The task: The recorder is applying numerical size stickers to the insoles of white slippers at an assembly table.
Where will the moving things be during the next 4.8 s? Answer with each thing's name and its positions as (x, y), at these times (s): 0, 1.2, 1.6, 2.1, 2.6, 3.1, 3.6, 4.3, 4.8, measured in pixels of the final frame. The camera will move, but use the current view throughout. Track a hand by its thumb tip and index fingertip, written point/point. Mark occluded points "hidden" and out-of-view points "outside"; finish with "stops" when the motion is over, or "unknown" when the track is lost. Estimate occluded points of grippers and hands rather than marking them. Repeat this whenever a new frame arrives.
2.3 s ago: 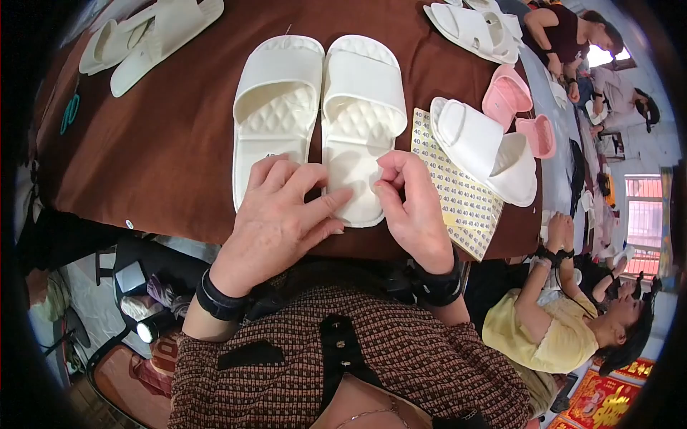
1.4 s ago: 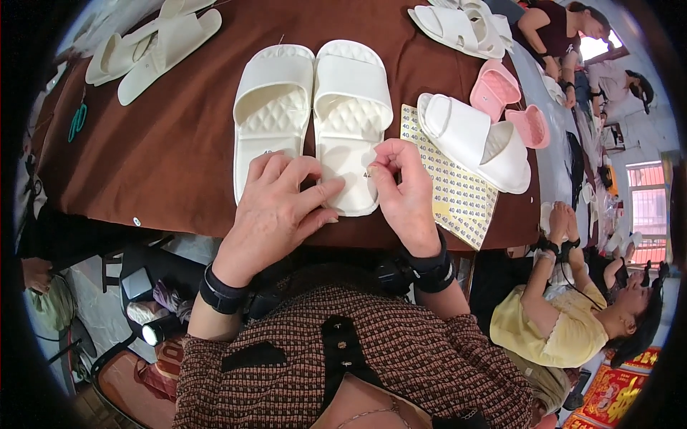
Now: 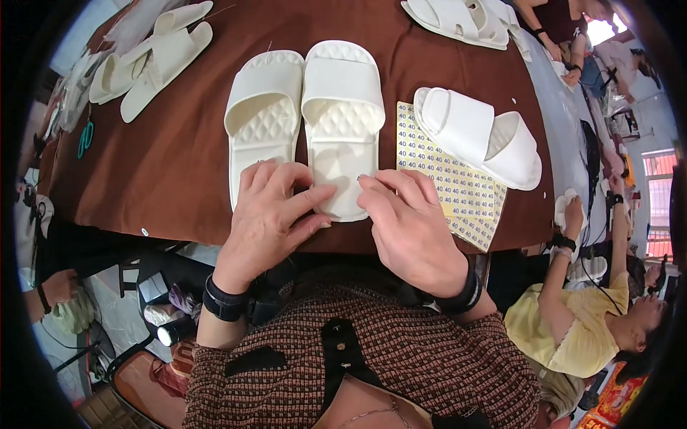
white slide slipper, size 42, left foot: (263, 129) (263, 129) (263, 129) (263, 134) (275, 134) (281, 121) (254, 122) (235, 125) (238, 124)
white slide slipper, size 42, right foot: (342, 129) (347, 131) (345, 136) (345, 145) (348, 154) (353, 164) (337, 137) (320, 164) (360, 185)
left hand: (320, 223)/(329, 189) (220, 188)/(223, 175) (243, 188)/(231, 163) (242, 184)/(230, 161) (251, 186)/(248, 171) (256, 127)/(247, 114) (229, 114)/(227, 108) (209, 126)/(214, 121) (200, 132)/(196, 95)
right hand: (374, 221)/(370, 200) (361, 223)/(361, 210) (362, 220)/(363, 210) (366, 218)/(359, 208) (365, 223)/(359, 216) (393, 153)/(377, 136) (342, 97)/(343, 68) (341, 127)/(351, 84) (412, 151)/(415, 93)

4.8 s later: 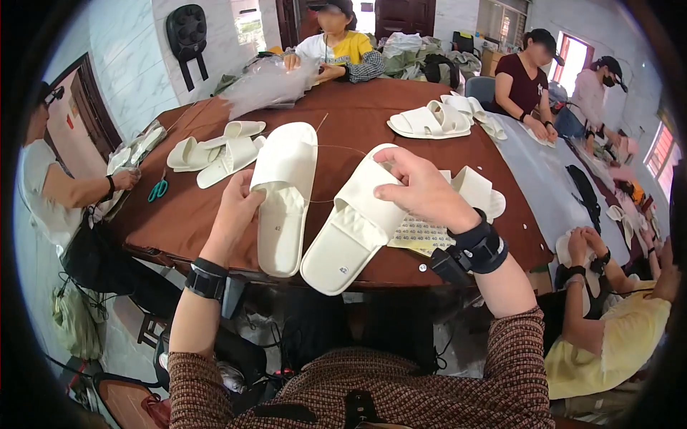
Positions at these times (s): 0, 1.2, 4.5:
white slide slipper, size 42, left foot: (284, 198) (494, 113) hidden
white slide slipper, size 42, right foot: (356, 220) (510, 128) hidden
left hand: (263, 193)/(261, 174) (363, 232)/(372, 230) outside
right hand: (380, 191)/(380, 163) (535, 136)/(533, 129) outside

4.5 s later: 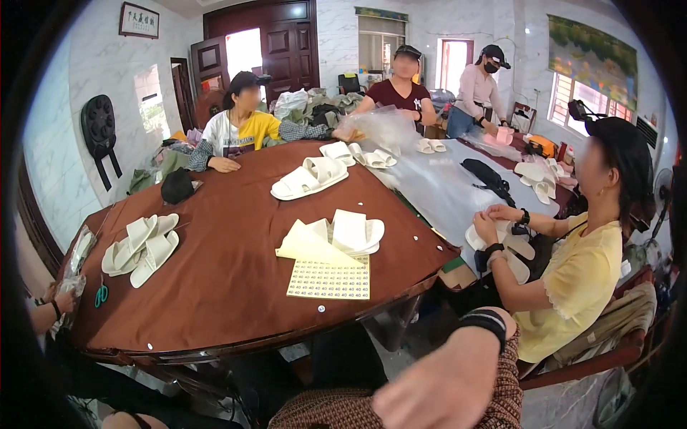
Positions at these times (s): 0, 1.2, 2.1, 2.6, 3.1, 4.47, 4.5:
white quilted slide slipper: (155, 258) (155, 258) (155, 258) (155, 258) (155, 258) (256, 214) (255, 213)
nested pair of white slippers: (123, 254) (123, 254) (128, 247) (135, 244) (139, 241) (207, 206) (203, 207)
right hand: outside (274, 311)/(271, 309) (288, 322)/(283, 318) (276, 325)/(271, 318) (271, 324)/(268, 317) (263, 318)/(261, 318) (262, 319)/(260, 318)

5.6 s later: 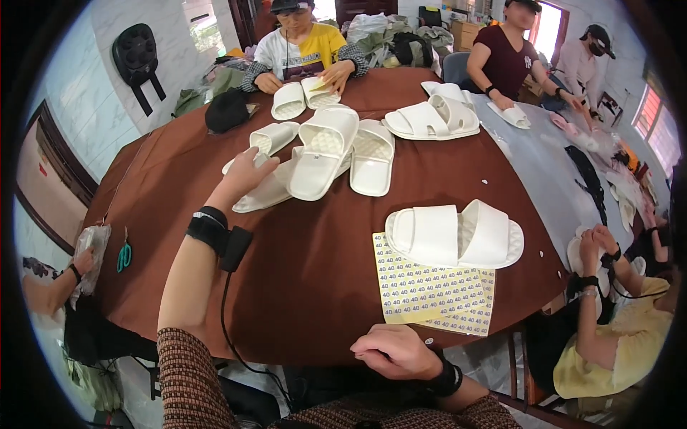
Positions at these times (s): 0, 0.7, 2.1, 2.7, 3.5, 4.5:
white slide slipper with size 38 sticker: (322, 152) (319, 133) (315, 189) (346, 196) (342, 209) (337, 260)
white quilted slide slipper: (274, 188) (274, 188) (334, 247) (273, 250) stops
nested pair of white slippers: (247, 166) (289, 178) stops
left hand: (274, 161)/(259, 150) (323, 167)/(298, 137) (306, 266)/(295, 202) (356, 257)/(337, 211) (352, 247)/(328, 209) (320, 301)/(307, 250)

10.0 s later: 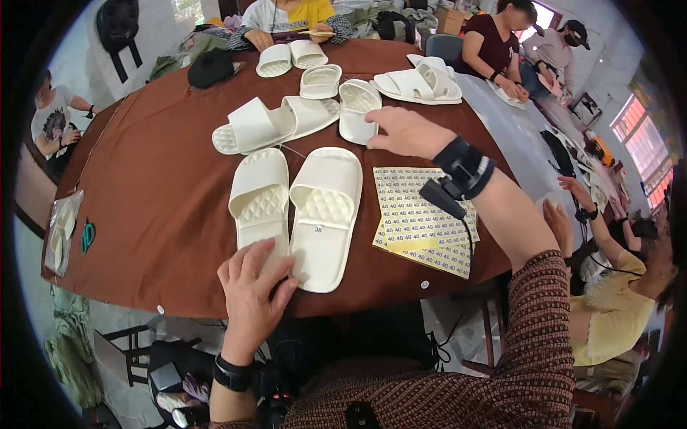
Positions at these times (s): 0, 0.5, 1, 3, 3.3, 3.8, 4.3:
white quilted slide slipper: (359, 110) (359, 104) (406, 94) (437, 165) stops
white quilted slide slipper: (320, 82) (320, 82) (328, 88) (368, 133) stops
left hand: (293, 282)/(288, 263) (293, 288)/(286, 268) (287, 285)/(283, 262) (245, 254)/(247, 245) stops
right hand: (371, 143)/(370, 120) (361, 139)/(365, 128) (437, 109)/(440, 106) (430, 222)/(425, 216) (428, 226)/(426, 218) (428, 223)/(422, 216) (432, 224)/(428, 214)

